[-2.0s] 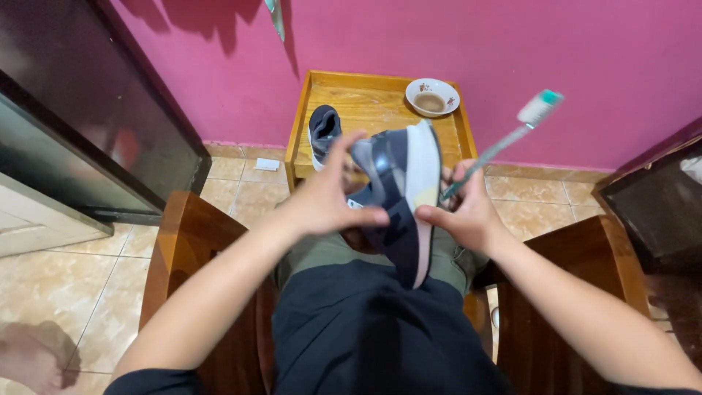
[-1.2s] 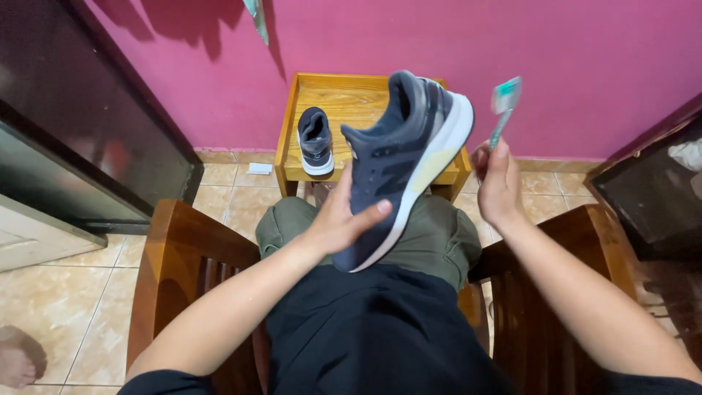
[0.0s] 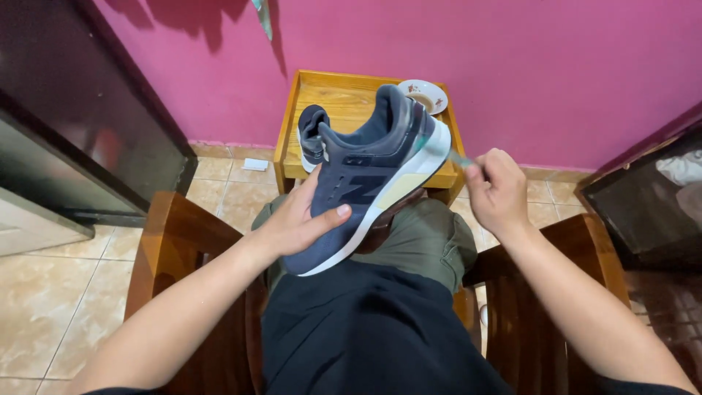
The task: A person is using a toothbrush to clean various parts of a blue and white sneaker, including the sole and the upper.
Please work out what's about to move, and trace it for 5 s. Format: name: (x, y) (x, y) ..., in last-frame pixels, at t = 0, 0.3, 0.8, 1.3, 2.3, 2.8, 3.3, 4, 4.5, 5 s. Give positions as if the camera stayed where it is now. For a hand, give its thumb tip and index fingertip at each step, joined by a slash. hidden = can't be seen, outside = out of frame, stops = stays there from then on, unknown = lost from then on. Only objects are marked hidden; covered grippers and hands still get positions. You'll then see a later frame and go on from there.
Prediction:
blue and white sneaker: (370, 178) (371, 181) (371, 185) (372, 179) (374, 185) (373, 188) (384, 187) (392, 190) (404, 188) (398, 167)
teal and white toothbrush: (455, 158) (445, 171) (425, 183) (433, 160) (482, 127) (459, 136) (480, 129) (500, 128) (526, 117) (494, 114)
left hand: (354, 207)/(350, 157) (355, 212)/(350, 159) (362, 208)/(351, 161) (360, 205)/(342, 157) (349, 210)/(356, 168) (349, 223)/(348, 167) (351, 213)/(368, 182) (362, 230)/(368, 183) (358, 238)/(360, 174) (363, 220)/(356, 160)
right hand: (470, 166)/(473, 175) (456, 174)/(469, 174) (433, 189)/(444, 192) (447, 173)/(449, 182) (491, 142)/(484, 158) (475, 152)/(472, 166) (462, 166)/(449, 176) (447, 176)/(462, 169) (473, 167)/(483, 160) (506, 136)/(492, 159)

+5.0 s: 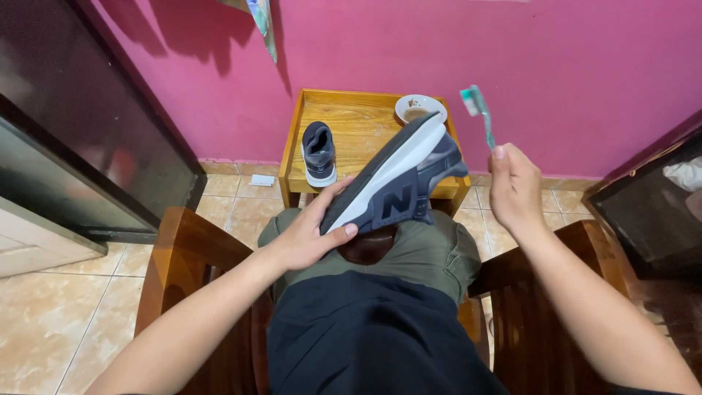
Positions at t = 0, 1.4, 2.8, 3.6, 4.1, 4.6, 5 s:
blue and white sneaker: (395, 181) (380, 161) (386, 171) (363, 150) (293, 132) (294, 135) (292, 138)
teal and white toothbrush: (487, 128) (442, 157) (417, 193) (401, 194) (391, 205) (391, 221) (396, 212)
left hand: (362, 232)/(355, 175) (356, 213)/(336, 165) (352, 211)/(345, 173) (330, 190)/(332, 164) (322, 202)/(319, 177) (319, 200)/(333, 193) (313, 203)/(331, 202)
right hand: (499, 149)/(488, 171) (461, 173)/(468, 169) (436, 198)/(442, 193) (427, 210)/(421, 197) (423, 222)/(411, 214) (405, 230)/(400, 224) (417, 220)/(414, 217)

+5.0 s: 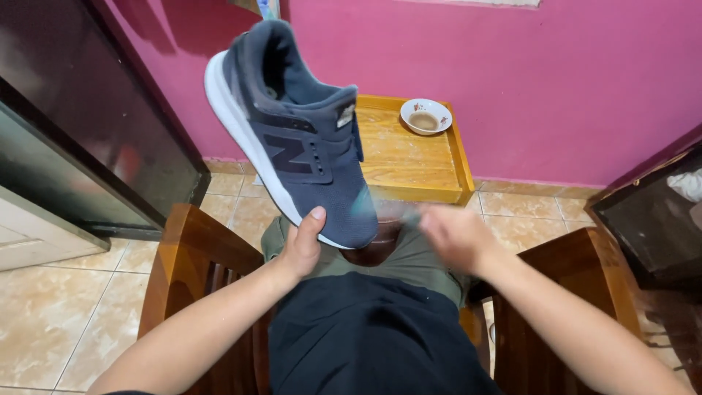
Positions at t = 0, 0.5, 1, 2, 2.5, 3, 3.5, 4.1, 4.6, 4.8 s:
blue and white sneaker: (299, 137) (322, 146) (332, 154) (372, 163) (380, 167) (380, 165) (392, 161) (371, 155) (366, 162) (364, 166)
teal and white toothbrush: (399, 213) (433, 172) (425, 191) (413, 203) (410, 221) (446, 186) (454, 151) (446, 161) (428, 163) (395, 200)
left hand: (319, 202)/(336, 201) (323, 208)/(347, 209) (330, 205)/(357, 210) (342, 211)/(354, 185) (346, 210)/(352, 180) (353, 211)/(343, 169) (365, 225)/(345, 168) (360, 225)/(319, 154) (337, 214)/(328, 158) (333, 214)/(333, 164)
right hand: (420, 222)/(417, 219) (453, 193)/(441, 184) (445, 202)/(439, 192) (445, 201)/(443, 190) (438, 214)/(436, 207) (468, 194)/(463, 189) (478, 170)/(477, 162) (464, 178)/(462, 170) (448, 190)/(446, 177) (421, 215)/(419, 206)

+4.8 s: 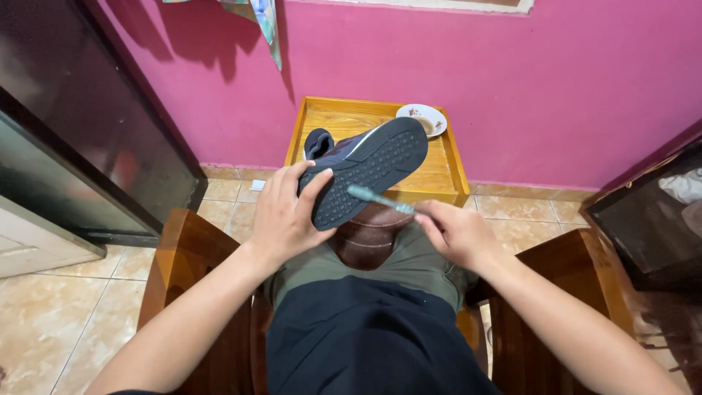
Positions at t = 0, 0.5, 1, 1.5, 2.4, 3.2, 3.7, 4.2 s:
blue and white sneaker: (362, 171) (362, 174) (368, 177) (371, 179) (383, 204) (385, 226) (370, 212) (370, 213)
teal and white toothbrush: (393, 204) (401, 192) (432, 164) (416, 176) (488, 185) (416, 241) (414, 236) (413, 236)
left hand: (331, 218)/(331, 169) (332, 217)/(334, 172) (337, 218)/(342, 176) (339, 217)/(348, 180) (348, 242)/(371, 191) (368, 268)/(378, 190) outside/(530, 383) outside/(537, 387)
right hand: (419, 218)/(416, 210) (427, 216)/(423, 204) (443, 197)/(443, 182) (433, 205)/(428, 188) (449, 186)/(431, 183) (419, 244)/(410, 199) stops

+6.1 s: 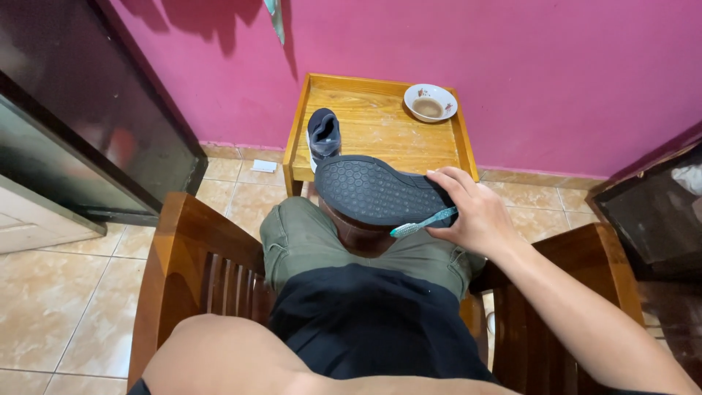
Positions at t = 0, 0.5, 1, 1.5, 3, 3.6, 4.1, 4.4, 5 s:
blue and white sneaker: (384, 193) (389, 196) (357, 177) (364, 170) (360, 152) stops
teal and white toothbrush: (427, 222) (422, 223) (439, 154) (423, 169) (434, 159) (421, 173) (440, 154) (450, 152) (450, 164)
left hand: outside/(627, 383) (356, 251)/(369, 159) (336, 210)/(333, 153) (339, 207)/(329, 156) (327, 192)/(313, 151) (326, 189)/(306, 146) stops
right hand: (432, 229)/(429, 175) (428, 230)/(426, 173) (456, 183)/(450, 158) (425, 202)/(418, 176) (436, 193)/(435, 169) (442, 189)/(435, 169) (454, 179)/(449, 159) (472, 171)/(462, 155) (476, 173)/(463, 159)

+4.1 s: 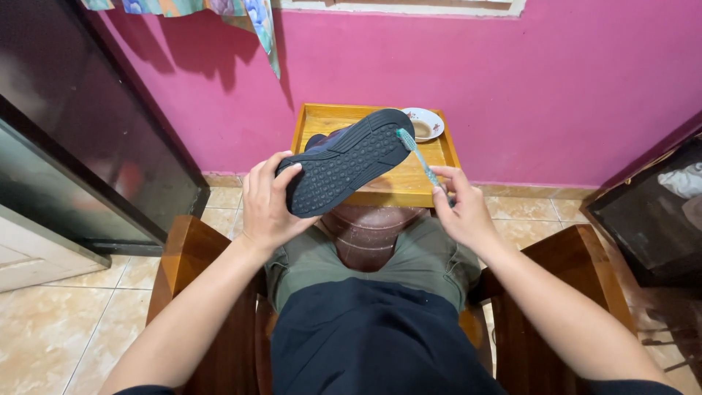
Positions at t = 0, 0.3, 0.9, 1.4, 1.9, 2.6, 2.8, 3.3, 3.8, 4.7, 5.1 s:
blue and white sneaker: (347, 162) (345, 160) (347, 163) (347, 165) (346, 163) (348, 162) (351, 162) (347, 158) (359, 171) (357, 173) (363, 178)
teal and white toothbrush: (423, 165) (433, 162) (433, 174) (441, 164) (445, 158) (403, 191) (401, 188) (405, 194) (407, 176) (405, 174) (417, 176)
left hand: (322, 202)/(299, 163) (322, 201)/(296, 163) (323, 204)/(299, 165) (323, 204)/(300, 166) (323, 203)/(301, 166) (328, 204)/(303, 163) (330, 204)/(307, 164) (327, 202)/(304, 160) (335, 208)/(322, 165) (333, 206)/(326, 168) (337, 208)/(331, 173)
right hand: (438, 187)/(432, 168) (453, 178)/(443, 164) (457, 180)/(445, 168) (465, 179)/(451, 164) (464, 179)/(451, 165) (425, 205)/(413, 191) (417, 209)/(405, 193) (427, 208)/(414, 193) (403, 209)/(397, 186) (431, 200)/(415, 183) (447, 191)/(430, 176)

